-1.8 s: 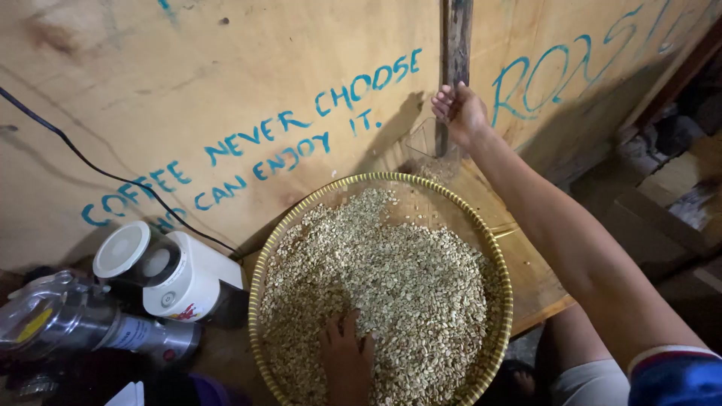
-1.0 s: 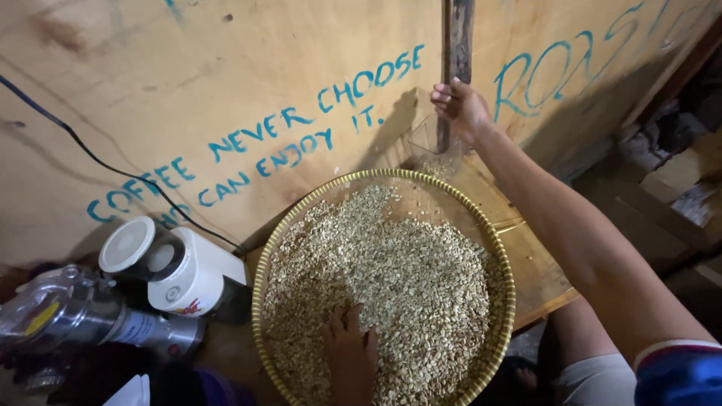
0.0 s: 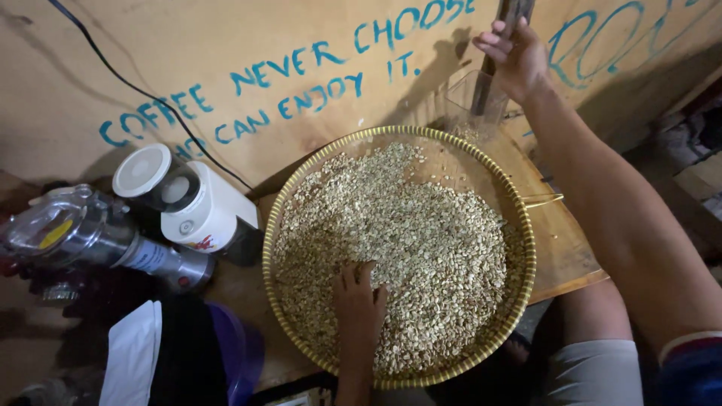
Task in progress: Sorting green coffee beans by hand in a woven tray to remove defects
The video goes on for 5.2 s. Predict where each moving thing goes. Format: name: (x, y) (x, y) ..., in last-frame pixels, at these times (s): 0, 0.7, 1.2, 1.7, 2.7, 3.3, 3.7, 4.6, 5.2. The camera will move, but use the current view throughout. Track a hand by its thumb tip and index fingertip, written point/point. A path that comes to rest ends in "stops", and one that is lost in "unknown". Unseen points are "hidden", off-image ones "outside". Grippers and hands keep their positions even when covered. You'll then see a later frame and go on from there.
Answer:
left hand: (384, 285)/(374, 266) (395, 291)/(403, 267) (296, 289)/(292, 281) (313, 275)/(320, 262) (333, 240)/(343, 236) (283, 238)/(288, 230) (298, 230)/(295, 224) (343, 255)/(374, 241) (363, 285)/(377, 273)
right hand: (523, 18)/(496, 29) (480, 127)/(468, 131) (343, 230)/(336, 229) (358, 253)/(379, 281) (482, 201)/(477, 196) (485, 201)/(480, 197) (483, 202)/(477, 197) (462, 213)/(453, 210) (425, 282)/(412, 274)

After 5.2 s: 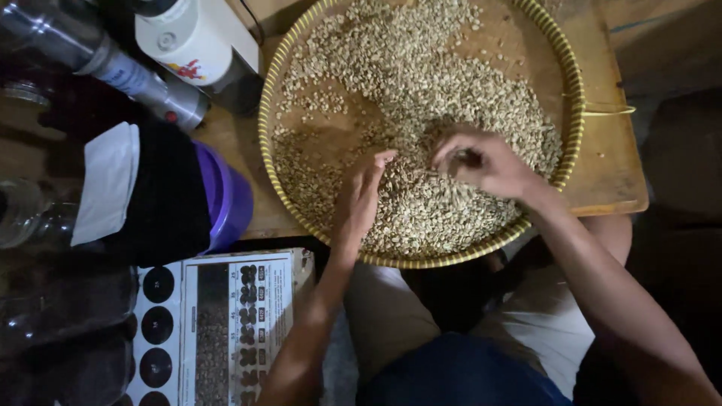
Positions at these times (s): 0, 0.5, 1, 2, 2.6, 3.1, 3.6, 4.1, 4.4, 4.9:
left hand: (378, 157)/(395, 149) (429, 186)/(420, 157) (427, 191)/(434, 176) (410, 181)/(421, 167) (416, 181)/(419, 167) (437, 193)/(443, 187) (430, 184)/(432, 173) (433, 186)/(440, 175) (430, 185)/(435, 174) (410, 176)/(420, 163)
right hand: (447, 171)/(435, 159) (439, 172)/(433, 156) (471, 167)/(467, 156) (464, 183)/(452, 167) (455, 194)/(448, 179) (479, 158)/(472, 148) (501, 141)/(489, 139) (500, 166)/(479, 171) (473, 194)/(462, 172) (464, 199)/(457, 185)

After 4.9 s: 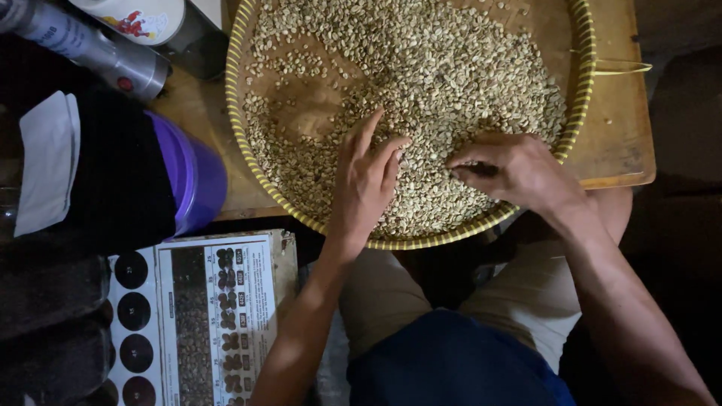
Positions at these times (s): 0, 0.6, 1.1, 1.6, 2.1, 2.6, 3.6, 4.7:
left hand: (394, 154)/(405, 138) (431, 183)/(422, 141) (400, 155)/(404, 139) (394, 154)/(401, 143) (405, 159)/(392, 133) (372, 146)/(370, 142) (386, 159)/(382, 152) (401, 152)/(398, 140)
right hand: (453, 179)/(446, 164) (512, 111)/(511, 127) (441, 180)/(444, 157) (429, 172)/(421, 159) (468, 135)/(461, 129) (468, 130)/(471, 144) (444, 142)/(448, 147) (471, 116)/(468, 141)

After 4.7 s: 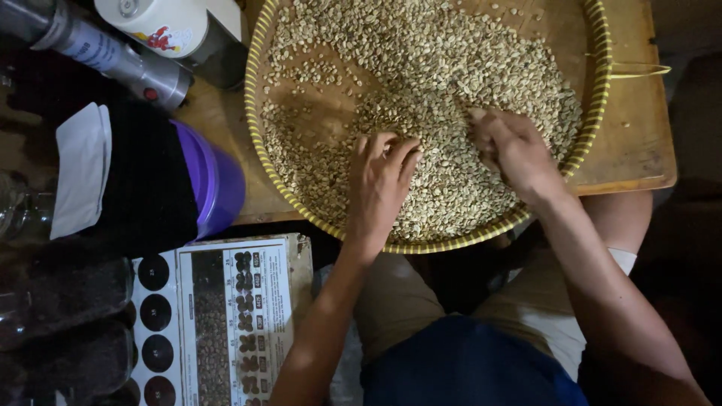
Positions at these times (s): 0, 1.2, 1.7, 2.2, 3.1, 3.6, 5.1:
left hand: (417, 156)/(414, 145) (397, 154)/(410, 130) (399, 149)/(403, 133) (412, 157)/(413, 139) (414, 163)/(426, 138) (384, 151)/(400, 130) (390, 147)/(396, 133)
right hand: (487, 121)/(485, 145) (479, 129)/(472, 143) (459, 163)/(457, 140) (493, 139)/(492, 122) (480, 157)/(472, 142) (480, 174)/(454, 161) (490, 130)/(480, 113)

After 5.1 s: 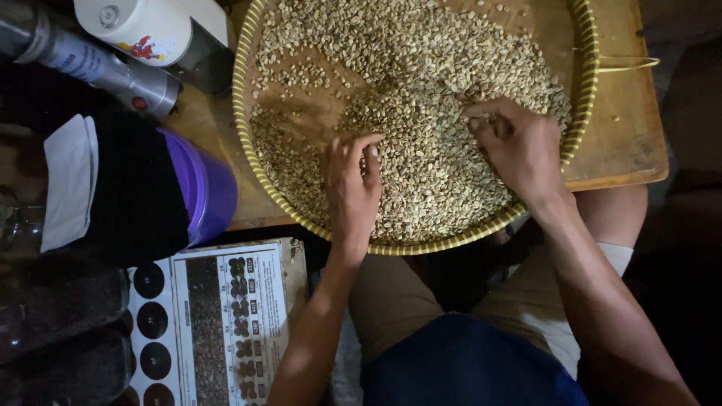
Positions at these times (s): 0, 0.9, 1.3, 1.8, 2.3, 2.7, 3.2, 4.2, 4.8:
left hand: (375, 150)/(380, 135) (379, 152)/(383, 141) (378, 152)/(385, 140) (403, 158)/(396, 141) (364, 152)/(380, 133) (362, 148)/(371, 135) (409, 162)/(409, 146) (392, 157)/(399, 149) (383, 160)/(392, 152)
right hand: (474, 129)/(463, 113) (467, 135)/(459, 121) (424, 149)/(417, 136) (497, 105)/(493, 118) (435, 147)/(425, 149) (465, 144)/(453, 131) (465, 145)/(460, 132) (432, 162)/(424, 149) (424, 172)/(414, 159)

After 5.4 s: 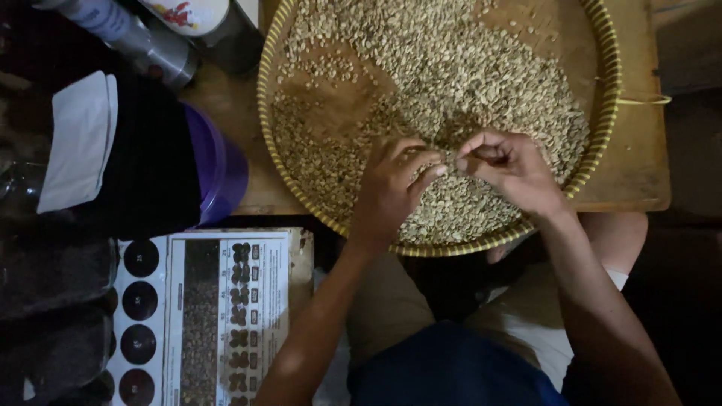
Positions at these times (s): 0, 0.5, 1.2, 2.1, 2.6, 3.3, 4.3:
left hand: (441, 169)/(438, 160) (430, 162)/(427, 164) (394, 138)/(402, 129) (382, 144)/(400, 139) (372, 145)/(395, 137) (418, 157)/(418, 148) (410, 147)/(414, 135)
right hand: (458, 166)/(456, 159) (442, 171)/(437, 155) (515, 130)/(521, 149) (468, 139)/(472, 130) (452, 170)/(428, 160) (468, 182)/(455, 171) (511, 154)/(501, 164)

